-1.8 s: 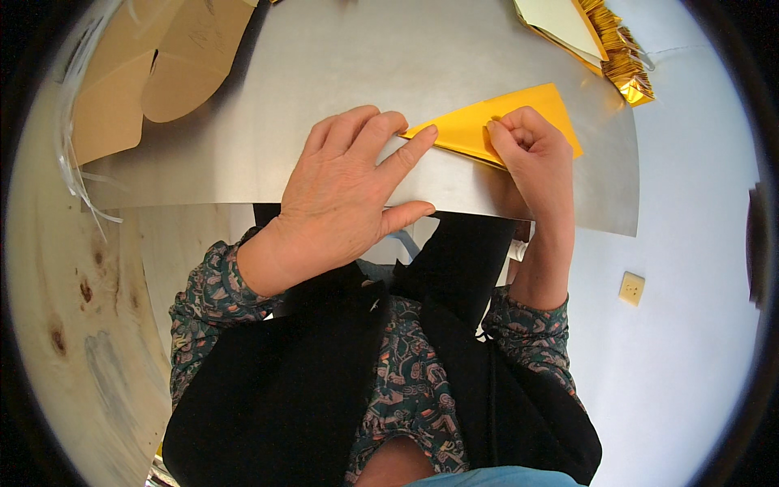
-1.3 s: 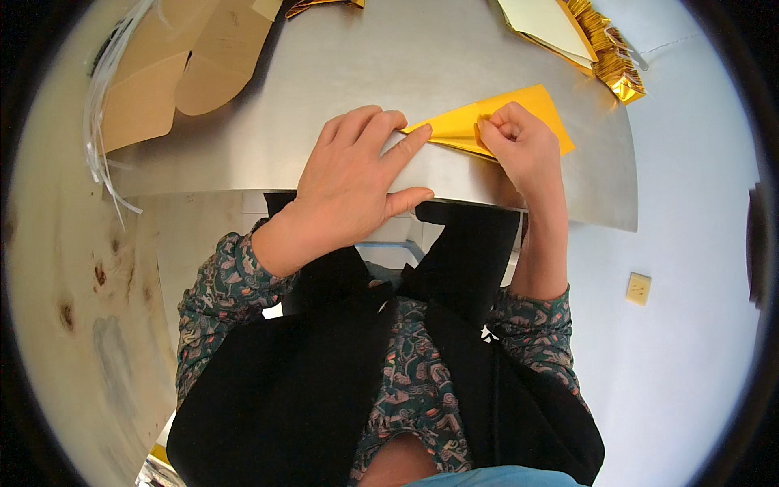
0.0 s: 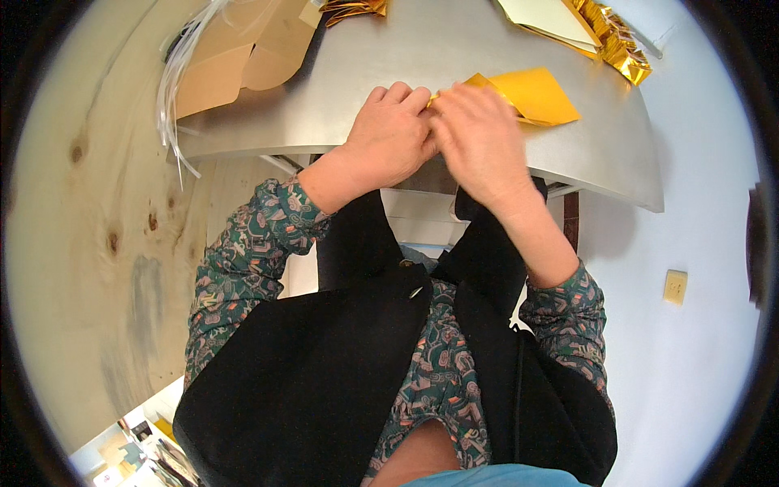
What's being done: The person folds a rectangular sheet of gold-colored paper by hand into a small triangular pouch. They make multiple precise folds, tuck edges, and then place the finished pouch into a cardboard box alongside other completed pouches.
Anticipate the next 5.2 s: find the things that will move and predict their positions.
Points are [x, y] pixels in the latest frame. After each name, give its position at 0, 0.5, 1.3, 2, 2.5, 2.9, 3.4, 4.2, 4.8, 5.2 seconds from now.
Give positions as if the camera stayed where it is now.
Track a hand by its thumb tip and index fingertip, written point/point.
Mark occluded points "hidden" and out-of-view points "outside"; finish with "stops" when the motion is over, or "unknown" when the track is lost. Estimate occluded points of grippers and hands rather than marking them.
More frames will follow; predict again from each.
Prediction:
gold paper sheet: [517, 96] [515, 99] [520, 99] [523, 79] [494, 82] [498, 104] [495, 104] [495, 94] stops
left hand: [437, 139]/[433, 110] [444, 136]/[438, 104] [436, 145]/[431, 99] [487, 179]/[497, 145] [556, 217]/[563, 202] [468, 125]/[470, 104] [472, 137]/[469, 107] [444, 130]/[453, 101] [446, 137]/[450, 110] [443, 141]/[447, 109]
right hand: [442, 119]/[447, 101] [492, 160]/[495, 127] [499, 155]/[507, 125] [532, 104]/[540, 115] [513, 106]/[521, 86] [524, 117]/[517, 94] [501, 152]/[512, 101] [509, 109]/[520, 116] [513, 110]/[525, 118] [515, 110]/[525, 120]

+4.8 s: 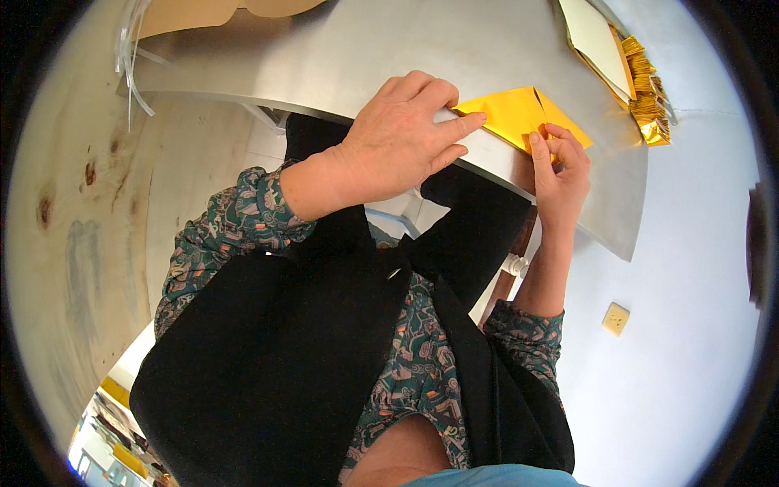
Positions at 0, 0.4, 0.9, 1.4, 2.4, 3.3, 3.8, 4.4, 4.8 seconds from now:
gold paper sheet: [522, 117] [522, 119] [521, 119] [521, 118] [518, 118] [517, 118] [518, 115] [509, 95] [504, 87]
left hand: [456, 146]/[472, 118] [453, 151]/[471, 117] [444, 160]/[465, 114] [438, 161]/[462, 115] [430, 167]/[457, 114] [434, 167]/[461, 117] [458, 176]/[485, 124] [465, 157]/[480, 106] [453, 146]/[482, 105]
right hand: [532, 138]/[540, 150] [534, 139]/[540, 153] [535, 143]/[540, 156] [533, 145]/[539, 155] [526, 141]/[538, 155] [524, 137]/[542, 149] [516, 128]/[538, 133] [500, 103]/[524, 111] [496, 95]/[520, 103]

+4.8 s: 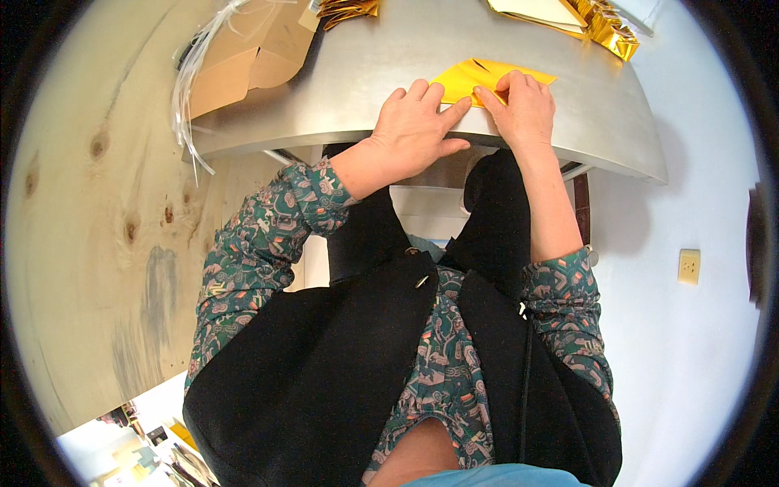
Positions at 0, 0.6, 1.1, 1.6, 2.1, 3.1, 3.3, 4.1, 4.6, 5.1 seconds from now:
gold paper sheet: [480, 80] [475, 92] [473, 89] [474, 90] [475, 118] [491, 108] [492, 108] [490, 111] [484, 114] [487, 101]
left hand: [461, 145]/[467, 100] [416, 151]/[413, 109] [468, 151]/[466, 109] [466, 147]/[465, 110] [436, 138]/[446, 127] [490, 129]/[481, 96] [488, 127]/[479, 96] [492, 130]/[482, 97] [484, 132]/[475, 98] [440, 128]/[434, 90]
right hand: [479, 92]/[503, 90] [476, 102]/[498, 100] [475, 101]/[496, 97] [494, 108]/[496, 94] [504, 141]/[493, 126] [496, 144]/[495, 121] [503, 152]/[502, 126] [505, 103]/[498, 86] [493, 98]/[492, 86] [503, 97]/[506, 94]

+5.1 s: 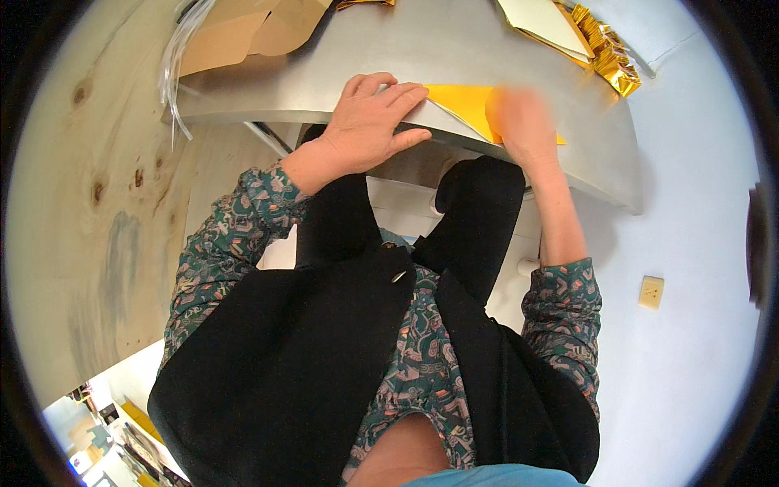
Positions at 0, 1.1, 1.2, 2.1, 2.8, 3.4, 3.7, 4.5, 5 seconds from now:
left hand: [421, 131]/[423, 90] [427, 134]/[434, 104] [431, 142]/[439, 108] [447, 176]/[454, 132] [444, 174]/[449, 132] [442, 173]/[447, 132] [437, 173]/[451, 131] [463, 93]/[474, 77] [462, 94]/[479, 73]
right hand: [497, 108]/[502, 106] [504, 144]/[499, 132] [508, 123]/[505, 112] [483, 93]/[491, 75] [478, 94]/[486, 74] [474, 94]/[484, 75] [474, 94]/[485, 74] [466, 106]/[483, 71] [465, 109]/[489, 76]

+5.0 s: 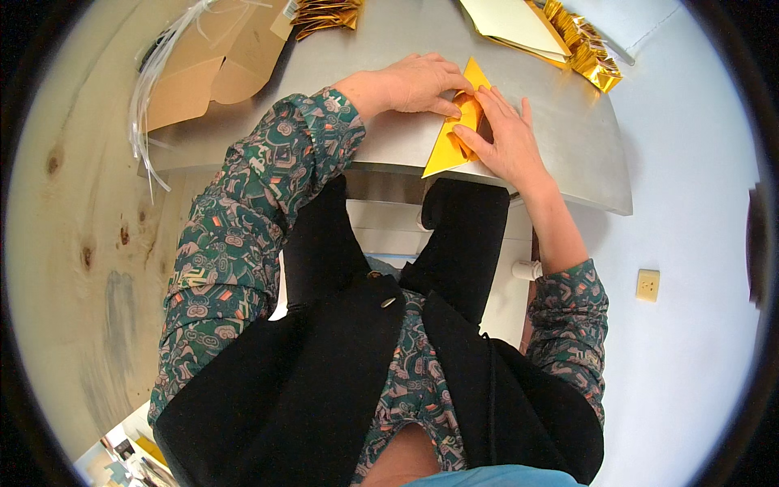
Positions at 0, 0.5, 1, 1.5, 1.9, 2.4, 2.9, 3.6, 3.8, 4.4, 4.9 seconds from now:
gold paper sheet: [463, 124] [465, 121] [464, 120] [467, 115] [464, 119] [464, 118] [466, 119] [473, 132] [477, 140] [518, 127] [527, 99]
left hand: [453, 113]/[467, 90] [453, 113]/[466, 93] [455, 112]/[467, 92] [469, 137]/[462, 95] [468, 140]/[464, 95] [469, 141]/[463, 99] [468, 139]/[462, 99] [478, 149]/[475, 109] [483, 159]/[477, 118] [515, 138]/[514, 99] [524, 119]/[513, 68]
right hand: [457, 129]/[477, 92] [471, 144]/[480, 117] [474, 162]/[474, 149] [478, 170]/[476, 155] [475, 128]/[483, 108] [480, 117]/[486, 99] [484, 104]/[486, 89] [483, 99]/[482, 78] [482, 99]/[481, 85] [532, 100]/[525, 76] [544, 174]/[546, 126]

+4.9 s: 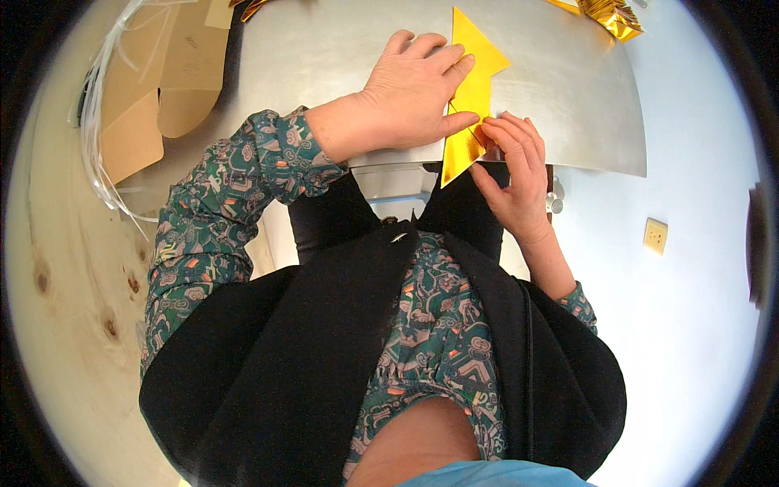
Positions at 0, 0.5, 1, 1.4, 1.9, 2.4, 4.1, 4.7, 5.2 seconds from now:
gold paper sheet: [472, 95] [478, 122] [478, 125] [478, 128] [476, 127] [474, 128] stops
left hand: [466, 111]/[468, 59] [458, 137]/[478, 90] [449, 139]/[473, 101] [440, 136]/[476, 107] [452, 138]/[462, 107] [444, 138]/[466, 109] [446, 139]/[472, 111] [438, 141]/[465, 108] [444, 140]/[473, 110]
right hand: [473, 165]/[483, 128] [475, 184]/[481, 165] [477, 175]/[482, 167] [475, 168]/[482, 170] [469, 166]/[478, 172] [469, 168]/[479, 169] [451, 208]/[468, 171] stops

